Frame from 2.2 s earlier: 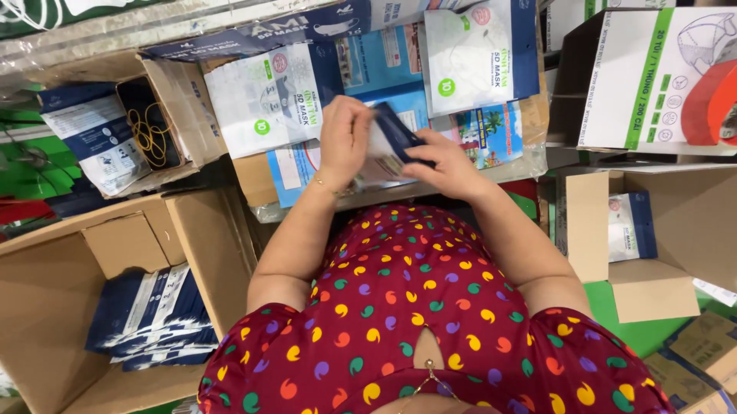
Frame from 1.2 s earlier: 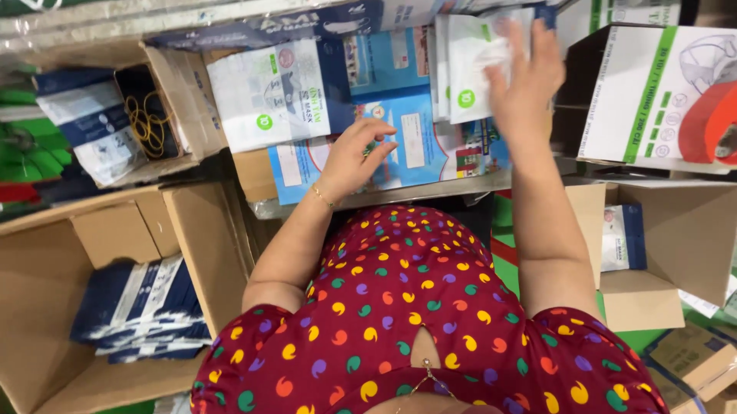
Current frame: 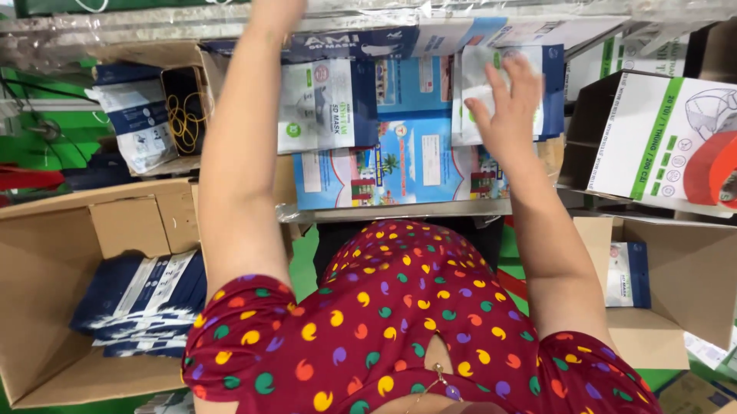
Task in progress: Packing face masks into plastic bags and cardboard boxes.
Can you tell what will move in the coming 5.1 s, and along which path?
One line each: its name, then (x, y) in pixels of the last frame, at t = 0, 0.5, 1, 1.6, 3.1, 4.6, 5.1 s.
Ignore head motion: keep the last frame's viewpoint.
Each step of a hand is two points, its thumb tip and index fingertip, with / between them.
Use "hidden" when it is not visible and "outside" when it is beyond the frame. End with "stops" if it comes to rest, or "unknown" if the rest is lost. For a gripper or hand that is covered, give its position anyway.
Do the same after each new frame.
white and navy mask pouch: (322, 105) (322, 105) (322, 105) (337, 113) (401, 173) hidden hidden
stack of filled mask pouches: (507, 97) (507, 97) (507, 97) (507, 97) (507, 97) (512, 133) (598, 200)
bundle of white masks: hidden (400, 147) (407, 152) (435, 153) hidden hidden hidden
left hand: (365, 35)/(357, 4) (381, 157)/(348, 99) (398, 171)/(410, 126) (371, 133)/(368, 121) (410, 160)/(407, 156) (440, 122)/(457, 106) (491, 229)/(520, 207)
right hand: (464, 105)/(487, 67) (420, 161)/(429, 134) (399, 180)/(414, 140) (439, 171)/(436, 151) (412, 190)/(411, 180) (487, 179)/(524, 143) (591, 210)/(596, 200)

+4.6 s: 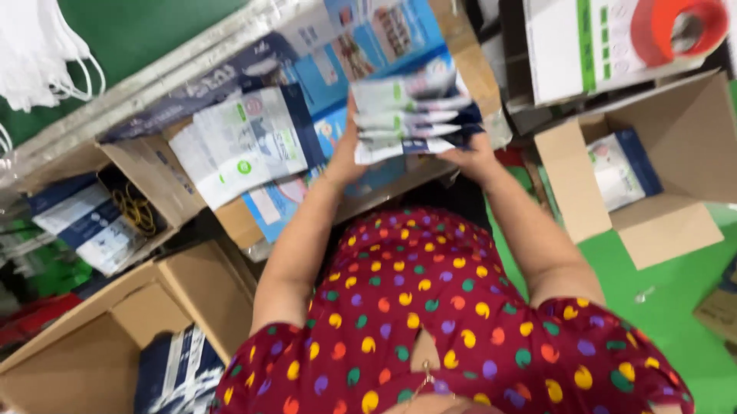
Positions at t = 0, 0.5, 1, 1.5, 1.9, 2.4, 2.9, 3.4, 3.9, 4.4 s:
stack of filled mask pouches: (412, 115) (500, 151) (642, 154) (649, 139) (644, 132) (629, 130) (611, 133) stops
small open cardboard box: (639, 167) (639, 167) (639, 167) (639, 167) (639, 167) (639, 167) (642, 149) (638, 141) (640, 134) (623, 164)
left hand: (361, 123)/(374, 98) (457, 199)/(471, 169) (420, 155)/(412, 119) (420, 150)/(407, 123) (417, 148)/(408, 123) (417, 144)/(408, 120) (413, 143)/(403, 121) (414, 140)/(405, 120) (426, 138)/(416, 116) (429, 142)/(420, 115)
right hand: (436, 151)/(455, 101) (547, 137)/(547, 126) (673, 121)/(678, 123) (648, 121)/(675, 109) (579, 150)/(601, 119) (585, 145)/(597, 119) (600, 128)/(600, 131) (583, 133)/(588, 128) (553, 136)/(575, 124) (557, 128)/(571, 122)

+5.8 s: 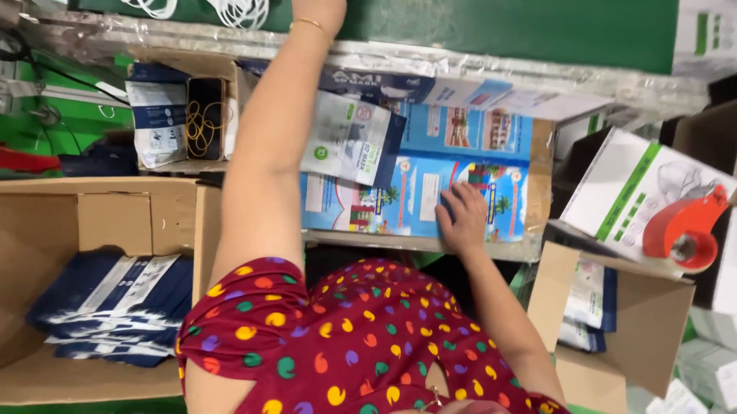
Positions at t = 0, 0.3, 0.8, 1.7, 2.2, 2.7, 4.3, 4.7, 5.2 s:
bundle of white masks: hidden (462, 151) (459, 205) (475, 206) (467, 208) (460, 207) hidden hidden hidden
white and navy mask pouch: (351, 140) (351, 140) (351, 140) (364, 155) (420, 180) (441, 232) (475, 238) (530, 183) (530, 183)
bundle of white masks: (240, 12) (240, 12) hidden hidden hidden hidden hidden hidden (468, 182)
left hand: (369, 1)/(361, 8) (435, 161)/(444, 144) (429, 218)/(458, 176) (394, 161)/(389, 154) (428, 202)/(421, 201) (430, 187)/(426, 186) (428, 180)/(429, 174) unknown
right hand: (440, 208)/(448, 192) (475, 196)/(488, 162) (433, 221)/(459, 189) (469, 221)/(468, 203) (446, 201)/(451, 194) (445, 225)/(441, 212) (466, 215)/(464, 212) (481, 192)/(504, 170) (465, 209)/(484, 172)

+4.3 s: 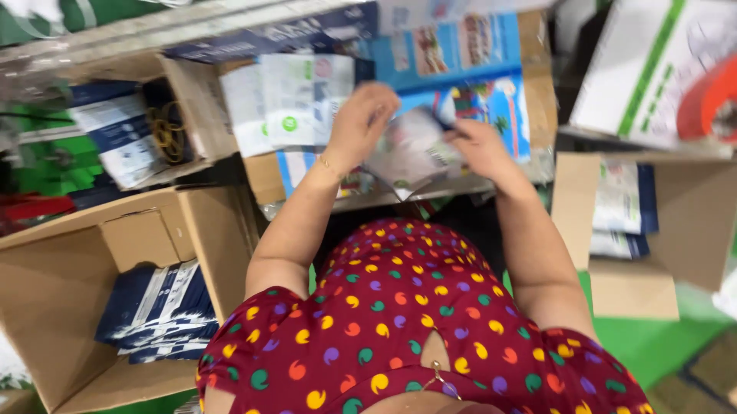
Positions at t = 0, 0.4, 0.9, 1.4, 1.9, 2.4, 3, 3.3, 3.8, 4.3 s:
white and navy mask pouch: (412, 149) (445, 61) stops
bundle of white masks: hidden hidden (421, 95) (424, 139) (520, 218) (418, 153) (423, 132) hidden hidden hidden
white and navy mask pouch: (311, 99) (311, 99) (311, 99) (311, 99) (313, 102) (315, 100) (398, 136) (405, 155) (407, 165) (488, 57)
right hand: (451, 136)/(450, 134) (462, 106)/(482, 73) (443, 129)/(456, 81) (410, 166)/(437, 119) (458, 154)/(453, 138) (435, 163)/(429, 147) (416, 156)/(410, 149) (432, 161)/(424, 155) (424, 148)/(425, 134) (527, 67)/(530, 59)

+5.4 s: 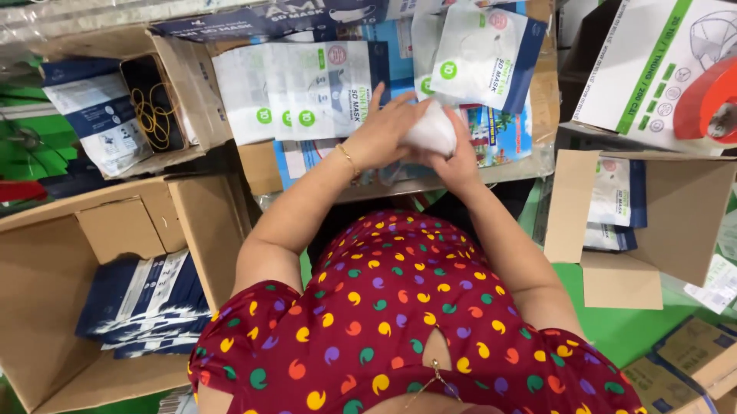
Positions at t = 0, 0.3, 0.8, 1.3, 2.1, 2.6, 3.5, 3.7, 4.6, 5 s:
bundle of white masks: (428, 132) (427, 138) (435, 136) (439, 129) (399, 153) (431, 135) hidden hidden hidden hidden
white and navy mask pouch: (336, 90) (336, 90) (336, 90) (325, 88) (362, 90) (386, 134) (388, 178) (400, 169) (484, 48) (482, 49)
white and navy mask pouch: hidden hidden hidden hidden hidden hidden hidden (430, 126) (439, 142) (414, 141)
left hand: (413, 156)/(428, 96) (417, 143)/(433, 102) (407, 146)/(427, 108) (367, 101)/(364, 85) (393, 130)/(385, 123) (407, 131)/(404, 118) (406, 145)/(400, 136) (405, 149)/(401, 141) (396, 142)/(380, 106) (379, 132)/(386, 99)
right hand: (421, 155)/(453, 107) (418, 154)/(439, 113) (433, 142)/(434, 120) (451, 143)/(448, 121) (414, 156)/(427, 115) (419, 153)/(415, 138) (418, 158)/(421, 134) (417, 157)/(414, 152) (495, 62)/(521, 43) (495, 65)/(513, 48)

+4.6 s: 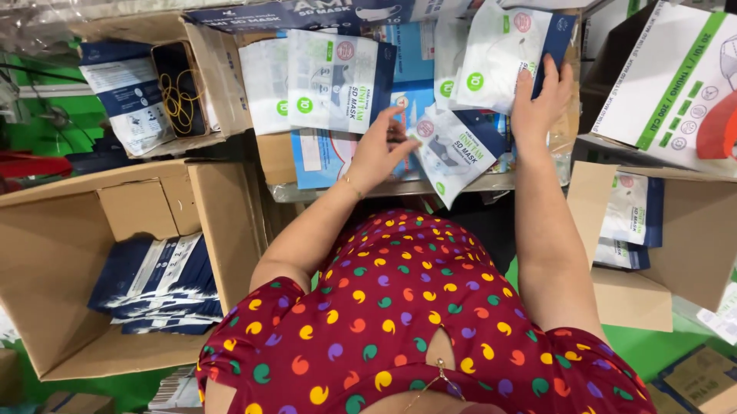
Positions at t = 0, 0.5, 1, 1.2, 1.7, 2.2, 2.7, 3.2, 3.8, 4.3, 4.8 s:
white and navy mask pouch: (512, 60) (511, 60) (502, 58) (494, 61) (472, 68) (488, 65) stops
white and navy mask pouch: (458, 149) (433, 147) (320, 90) (320, 90) (320, 90) (320, 90) (320, 90) (320, 90) (304, 96) (304, 96) (364, 101)
bundle of white masks: hidden hidden hidden hidden hidden hidden (428, 103) (431, 141) (450, 146) (414, 137) (400, 138)
left hand: (415, 147)/(402, 109) (399, 135)/(409, 103) (425, 75)/(419, 37) (452, 67)/(442, 47) (415, 73)/(398, 35) outside (407, 132)/(413, 94) (420, 137)/(431, 110) (348, 100)/(339, 72) (350, 99)/(337, 72) (386, 121)/(376, 122)
right hand: (521, 74)/(550, 56) (521, 77)/(541, 62) (518, 76)/(554, 51) (503, 82)/(540, 50) (426, 122)/(430, 89) (440, 104)/(445, 71) (439, 121)/(455, 81) (420, 156)/(448, 117) (462, 142)/(460, 133) (428, 159)/(416, 132) (409, 134)/(412, 122)

